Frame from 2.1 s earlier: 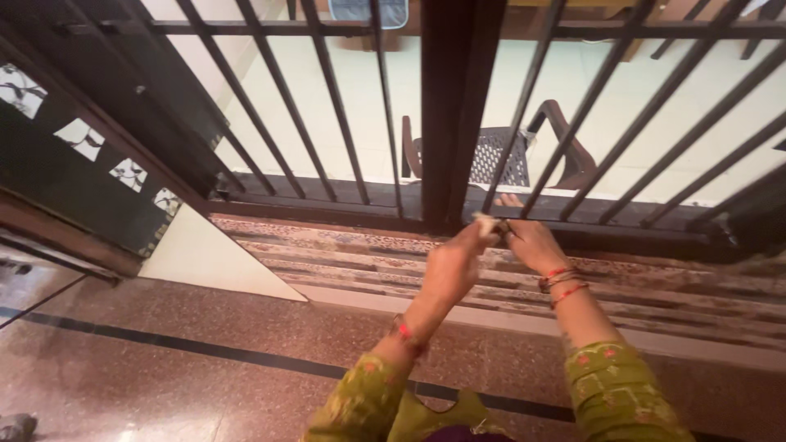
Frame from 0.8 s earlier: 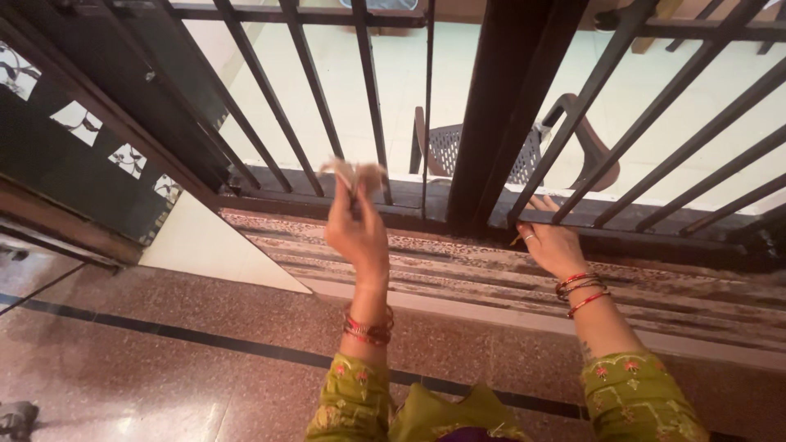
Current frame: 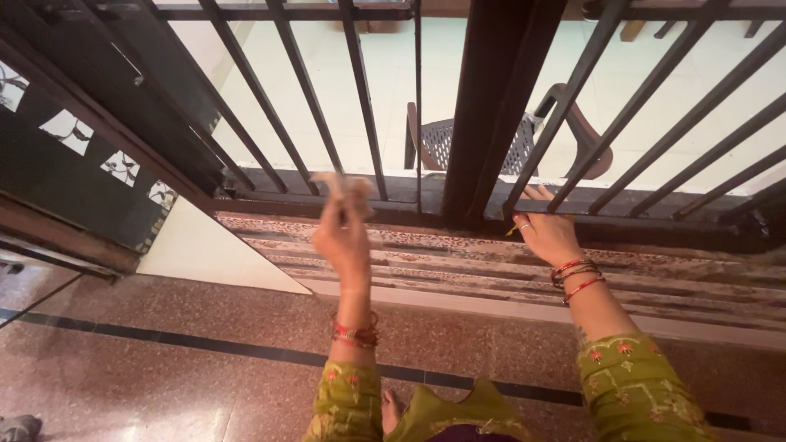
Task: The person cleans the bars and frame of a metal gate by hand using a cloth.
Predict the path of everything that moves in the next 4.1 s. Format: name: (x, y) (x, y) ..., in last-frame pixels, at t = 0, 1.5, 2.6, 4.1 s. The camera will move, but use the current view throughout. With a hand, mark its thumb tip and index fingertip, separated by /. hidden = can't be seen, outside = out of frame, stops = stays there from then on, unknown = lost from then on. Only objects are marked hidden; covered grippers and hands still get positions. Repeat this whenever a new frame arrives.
off-white cloth: (345, 189) (307, 166) (289, 180) (225, 181)
yellow and teal rag: (512, 228) (517, 233) (519, 234) (526, 237)
left hand: (352, 189)/(353, 188) (315, 170)/(308, 184) (291, 178)/(283, 188) (228, 184)/(225, 194)
right hand: (517, 216)/(516, 205) (521, 219)/(521, 204) (522, 217)/(522, 200) (532, 222)/(531, 199)

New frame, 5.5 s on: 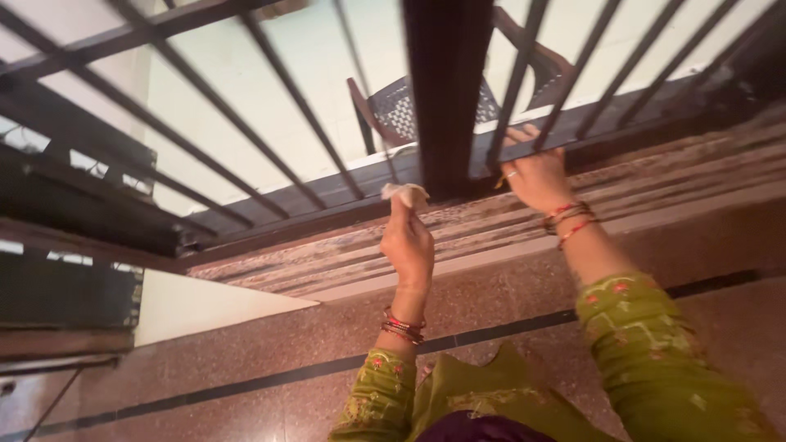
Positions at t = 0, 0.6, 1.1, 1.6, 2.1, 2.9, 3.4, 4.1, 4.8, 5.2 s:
off-white cloth: (405, 194) (502, 149) (484, 150) (488, 148) (520, 123) (503, 136) (583, 57) (582, 131) (524, 94) (500, 143)
yellow and teal rag: (501, 179) (504, 177) (495, 178) (523, 149) (585, 90) (526, 124) (615, 44) (616, 113) (650, 40) (612, 102)
left hand: (405, 213)/(388, 189) (489, 169)/(482, 143) (491, 156)/(479, 165) (509, 165)/(497, 173) (530, 153)/(518, 140) (727, 338)/(727, 310) (670, 315)/(664, 280) (592, 182)/(587, 143) (532, 118)/(515, 95) (497, 157)/(492, 151)
right hand: (503, 163)/(501, 143) (514, 187)/(501, 148) (505, 182)/(501, 178) (522, 158)/(525, 138) (563, 105)/(578, 76) (513, 141)/(540, 117) (584, 65)/(632, 26) (592, 127)/(577, 115) (626, 59)/(632, 45) (604, 108)/(597, 110)

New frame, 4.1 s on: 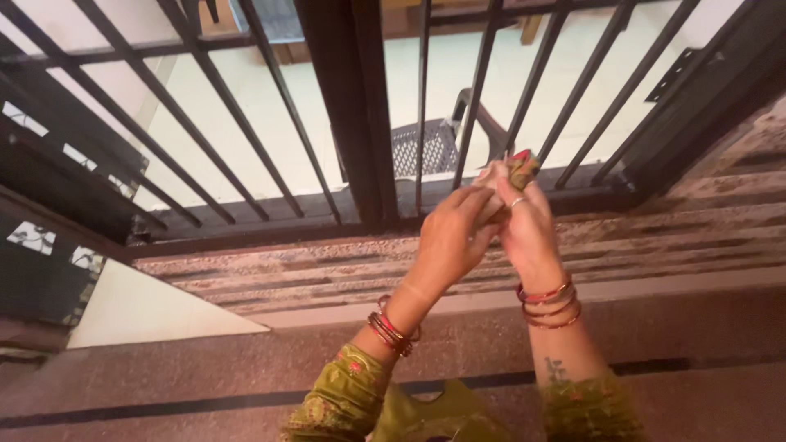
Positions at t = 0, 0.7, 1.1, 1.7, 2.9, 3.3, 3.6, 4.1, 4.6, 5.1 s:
off-white cloth: (493, 179) (455, 144) (441, 185) (408, 153) (414, 175) stops
yellow and teal rag: (523, 169) (557, 119) (537, 165) (588, 134) (603, 154) (698, 103) (663, 131) (609, 197) (613, 198) (601, 194)
left hand: (494, 220)/(490, 187) (460, 165)/(448, 145) (437, 196)/(434, 190) (413, 163)/(403, 168) (421, 200)/(411, 182) (418, 202)/(417, 205) (418, 201)/(417, 203) (420, 203)/(418, 207) stops
right hand: (505, 178)/(494, 167) (539, 131)/(545, 121) (529, 169)/(526, 170) (569, 137)/(579, 127) (587, 152)/(589, 150) (673, 110)/(692, 98) (644, 128)/(649, 118) (607, 191)/(604, 189) (617, 198)/(621, 185) (580, 204)/(591, 196)

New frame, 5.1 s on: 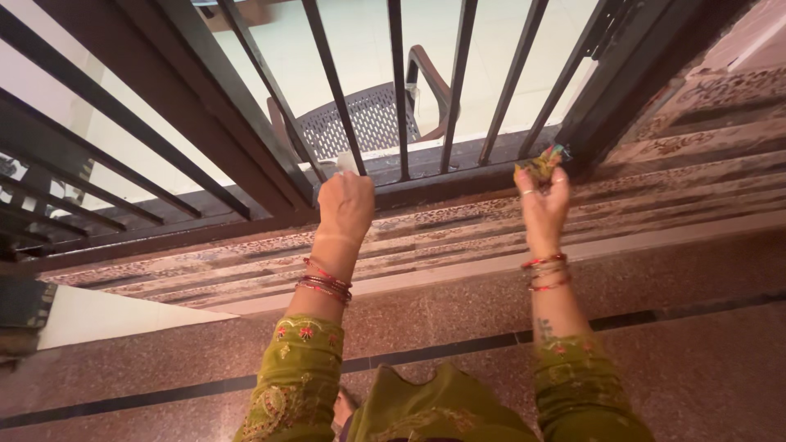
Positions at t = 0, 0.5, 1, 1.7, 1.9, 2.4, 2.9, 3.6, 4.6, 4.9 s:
yellow and teal rag: (543, 163) (453, 183) (390, 196) (427, 169) (465, 152) (467, 154) (532, 92) (588, 73) (513, 179) (413, 192)
right hand: (522, 175)/(533, 165) (458, 195)/(447, 177) (396, 208)/(381, 197) (437, 177)/(429, 158) (470, 155)/(469, 143) (476, 168)/(470, 150) (535, 106)/(535, 88) (587, 99)/(588, 77) (501, 188)/(510, 171) (423, 206)/(409, 189)

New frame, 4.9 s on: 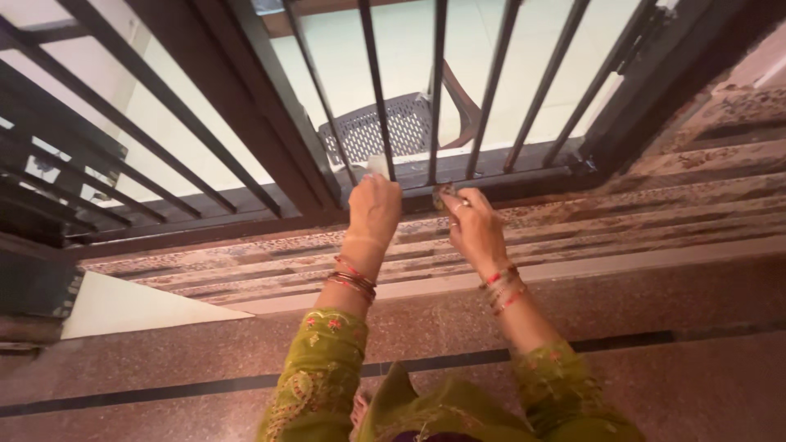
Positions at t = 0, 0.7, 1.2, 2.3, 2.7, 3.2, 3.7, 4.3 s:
off-white cloth: (377, 166) (379, 179) (395, 143) (349, 174) (374, 177) (371, 173) (367, 177) (391, 177)
yellow and teal rag: (443, 196) (453, 173) (494, 151) (515, 171) (590, 102) (572, 154) (590, 156) (512, 188)
left hand: (386, 192)/(386, 194) (383, 197)/(378, 179) (409, 158)/(401, 161) (358, 179)/(350, 176) (381, 192)/(367, 178) (380, 191)/(367, 182) (384, 195)/(369, 191) (398, 195)/(387, 188)
right hand: (452, 211)/(439, 194) (453, 187)/(454, 162) (482, 161)/(494, 148) (510, 168)/(522, 160) (575, 106)/(599, 90) (570, 159)/(581, 148) (579, 154)/(592, 145) (503, 202)/(500, 189)

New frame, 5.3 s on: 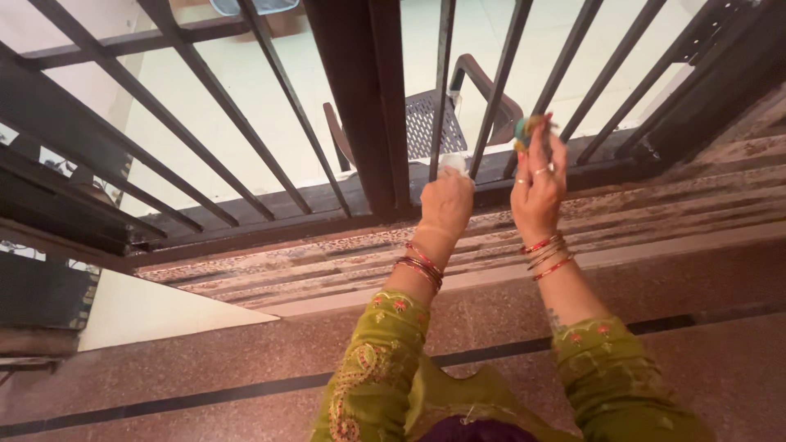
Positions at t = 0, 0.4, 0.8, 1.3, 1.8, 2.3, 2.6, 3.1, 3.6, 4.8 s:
off-white cloth: (452, 163) (453, 162) (452, 164) (445, 165) (438, 164) (428, 178) (429, 178) (433, 176) (441, 176) (293, 163)
yellow and teal rag: (532, 131) (526, 165) (572, 115) (613, 127) (584, 152) (665, 110) (630, 162) (655, 162) (585, 150) (587, 155)
left hand: (460, 185)/(457, 186) (462, 187)/(458, 187) (459, 186)/(455, 187) (452, 184)/(448, 190) (442, 182)/(433, 176) (441, 191)/(433, 196) (440, 191)/(431, 194) (442, 190)/(432, 187) (441, 194)/(431, 172) (321, 178)/(298, 160)
right hand: (523, 154)/(537, 123) (529, 182)/(533, 164) (570, 128)/(572, 119) (610, 142)/(615, 127) (582, 158)/(589, 152) (648, 123)/(671, 102) (622, 161)/(640, 148) (648, 163)/(663, 152) (579, 168)/(589, 150) (592, 170)/(589, 166)

